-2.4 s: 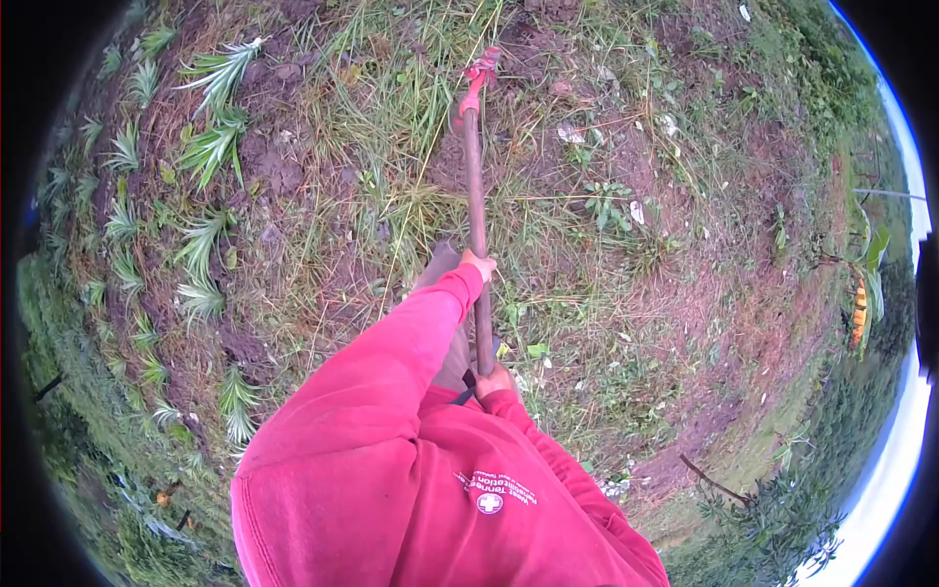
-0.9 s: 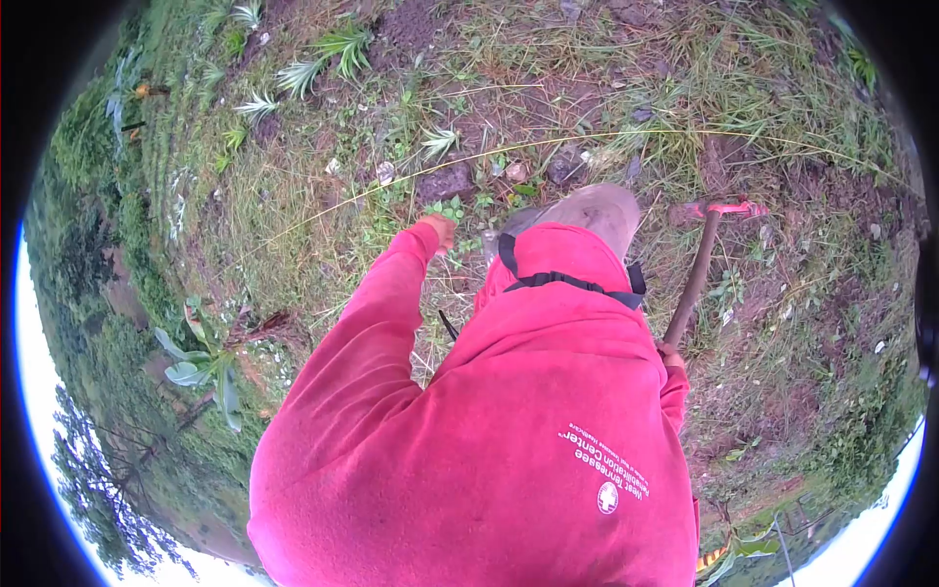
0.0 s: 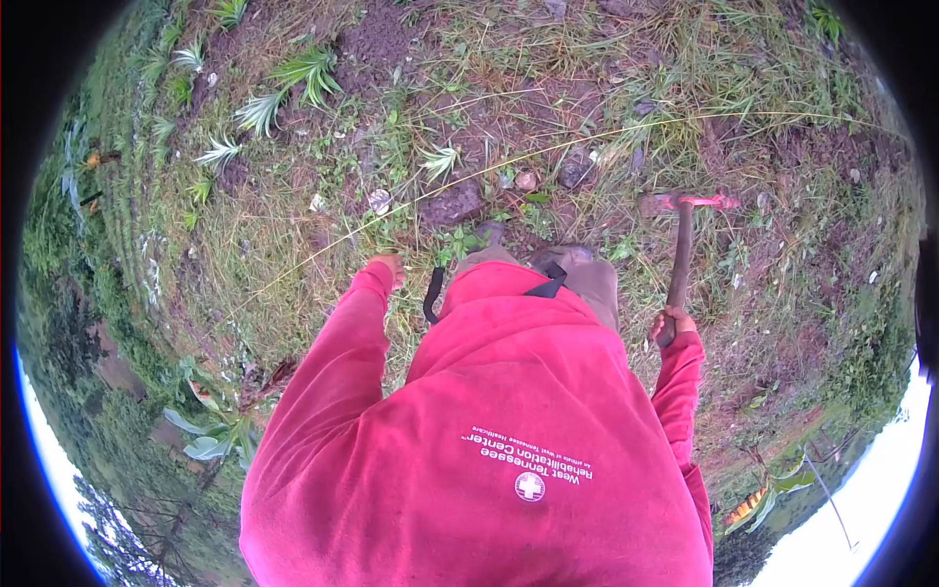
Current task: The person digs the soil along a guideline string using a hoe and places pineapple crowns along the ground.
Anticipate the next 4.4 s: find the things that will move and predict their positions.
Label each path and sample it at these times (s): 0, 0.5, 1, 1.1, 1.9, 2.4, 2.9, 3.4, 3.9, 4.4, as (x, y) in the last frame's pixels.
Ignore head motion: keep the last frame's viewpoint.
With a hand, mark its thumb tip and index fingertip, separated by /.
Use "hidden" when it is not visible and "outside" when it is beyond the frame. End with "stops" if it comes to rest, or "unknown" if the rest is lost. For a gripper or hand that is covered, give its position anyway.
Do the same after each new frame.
red-headed hoe with wooden handle: (682, 257) (692, 267) (698, 230) (695, 224) (697, 228) (711, 233) (707, 243) (704, 244) (699, 240) (690, 246)
pale green pineapple crown: (440, 161) (440, 161) (440, 161) (440, 161) (448, 151) (571, 50) (576, 69) outside outside (480, 163)
left hand: (402, 253)/(404, 261) (438, 225)/(440, 227) (441, 196)/(440, 198) (436, 185)/(435, 188) (444, 157)/(440, 155) (463, 26)/(488, 17) (492, 50)/(517, 47) outside outside (475, 143)/(473, 144)
right hand: (666, 305)/(663, 311) (723, 311)/(723, 309) (767, 250)/(768, 255) (773, 241)/(774, 247) (748, 252)/(748, 257) (748, 215)/(752, 222) (746, 226)/(748, 222) (745, 232)/(746, 225) (737, 224)/(738, 218) (738, 234)/(739, 231)

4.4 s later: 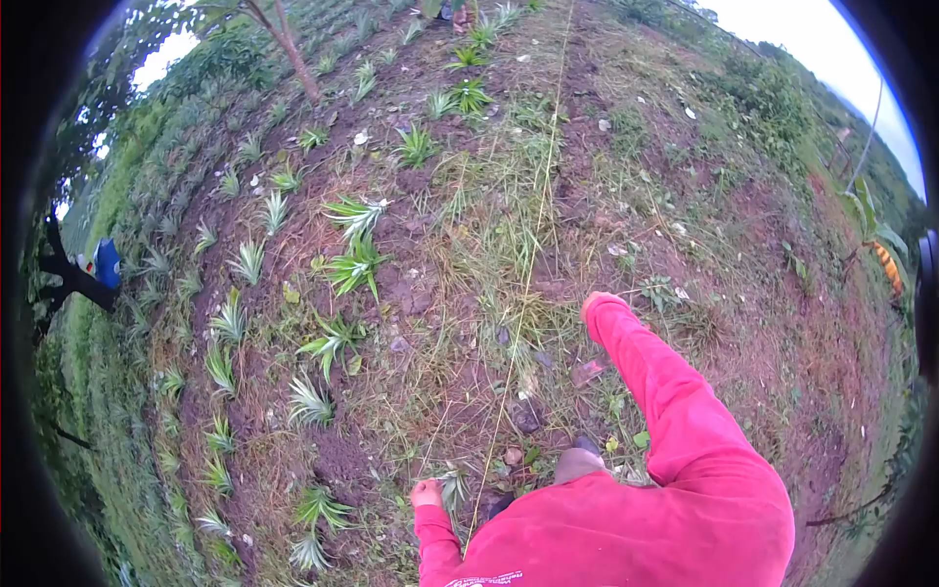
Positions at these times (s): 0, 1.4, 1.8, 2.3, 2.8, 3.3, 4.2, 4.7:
red-headed hoe with wooden handle: (590, 370) (601, 354) (604, 348) (607, 332) (603, 304) (605, 329) (609, 347) hidden
pale green pineapple crown: (452, 486) (470, 529) (471, 536) (491, 560) (485, 555) outside outside hidden
left hand: (434, 480)/(435, 481) (465, 537)/(469, 540) (475, 549)/(475, 552) (498, 570)/(499, 569) (505, 562)/(498, 565) outside outside outside
right hand: (593, 322)/(594, 317) (602, 317)/(601, 310) (609, 299)/(606, 295) (602, 279)/(607, 273) (586, 281)/(597, 280) (595, 279)/(596, 269) (551, 314)/(548, 302) (541, 353)/(542, 342)

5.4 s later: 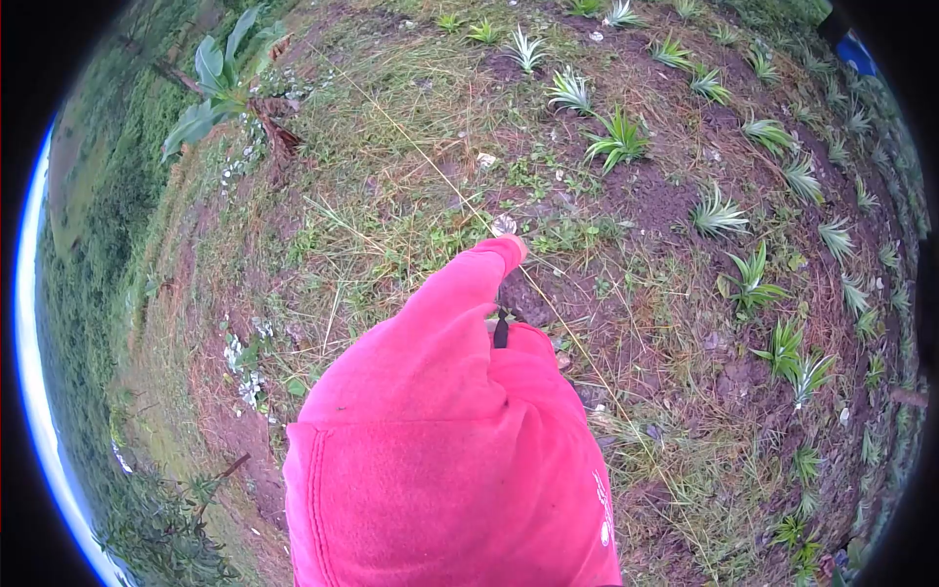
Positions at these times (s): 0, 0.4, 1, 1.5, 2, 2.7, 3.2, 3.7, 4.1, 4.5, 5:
red-headed hoe with wooden handle: hidden (577, 516) (592, 524) (566, 552) (541, 575) (545, 576) (541, 569) stops
left hand: (517, 261)/(515, 260) (498, 296)/(499, 291) (611, 425)/(607, 422) (588, 564)/(594, 561) (580, 564)/(590, 558) (574, 560)/(584, 548) (578, 549)/(589, 542) (583, 557)/(589, 549) (589, 556)/(594, 548) (585, 567)/(592, 560) (585, 564)/(590, 558)
right hand: (626, 519)/(629, 521) (583, 545)/(586, 545) (611, 552)/(600, 554) (599, 551)/(593, 555) (595, 548)/(590, 553) (589, 553)/(584, 554) (584, 555)/(584, 552) (588, 554)/(589, 552) stops

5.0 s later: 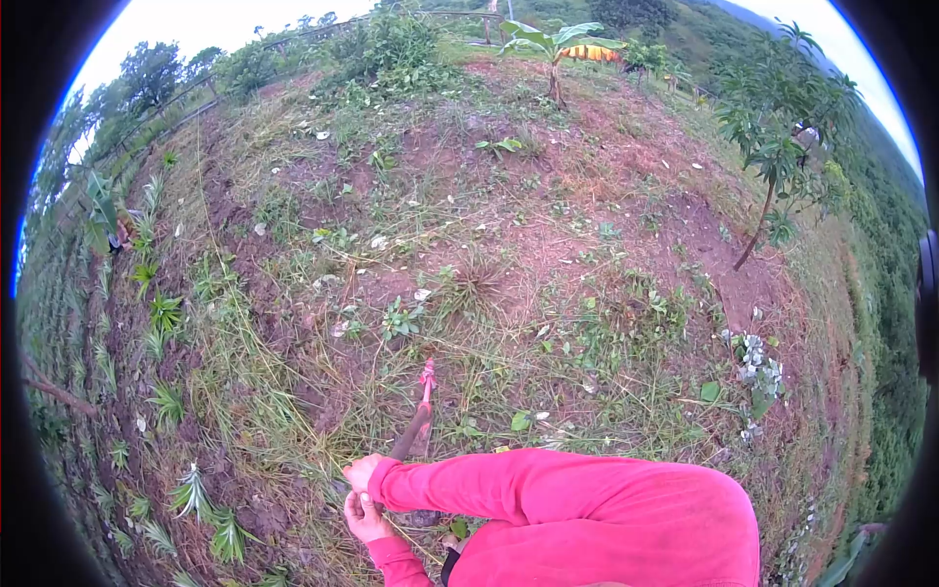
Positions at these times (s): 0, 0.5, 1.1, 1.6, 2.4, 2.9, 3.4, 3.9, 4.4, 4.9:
red-headed hoe with wooden handle: (412, 431) (403, 435) (389, 439) (390, 439) (391, 440) (391, 441) (399, 438) (399, 494) (398, 500) (391, 504)
left hand: (359, 494)/(356, 493) (362, 496)/(356, 494) (363, 488)/(356, 487) (362, 483)/(357, 485) (363, 484)/(360, 486) (365, 484)/(364, 488) (352, 484)/(358, 491) (348, 482)/(346, 487) (340, 474)/(339, 481) (336, 470)/(338, 476)
right hand: (356, 484)/(358, 476) (356, 484)/(357, 475) (348, 481)/(353, 472) (348, 480)/(353, 471) (348, 479)/(353, 470) (348, 482)/(353, 474) (344, 479)/(349, 470) (339, 477)/(342, 467) (334, 479)/(335, 465) (325, 470)/(328, 459)

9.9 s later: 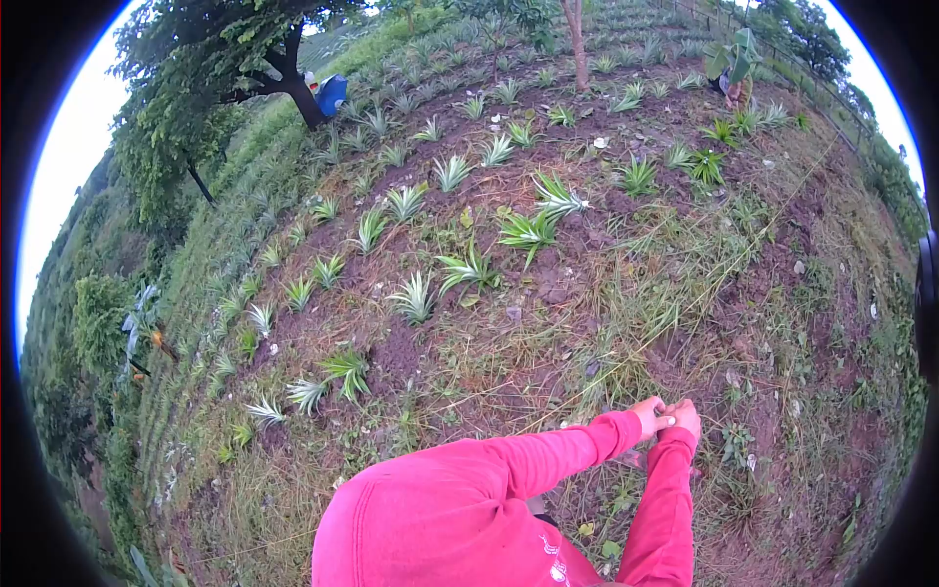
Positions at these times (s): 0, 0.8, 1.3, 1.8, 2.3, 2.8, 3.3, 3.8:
red-headed hoe with wooden handle: (632, 458) (631, 455) (631, 456) (630, 458) (629, 458) (630, 460) (629, 460) (692, 464)
left hand: (673, 418)/(661, 413) (671, 420)/(660, 413) (670, 421)/(661, 412) (668, 424)/(660, 415) (667, 425)/(661, 415) (665, 425)/(656, 418) (663, 427)/(654, 420) (660, 444)/(651, 440)
right hand: (671, 407)/(678, 411) (670, 408)/(675, 413) (668, 411)/(675, 414) (666, 414)/(673, 417) (666, 414)/(673, 417) (663, 415)/(671, 418) (662, 415)/(672, 418) (661, 431)/(667, 436)

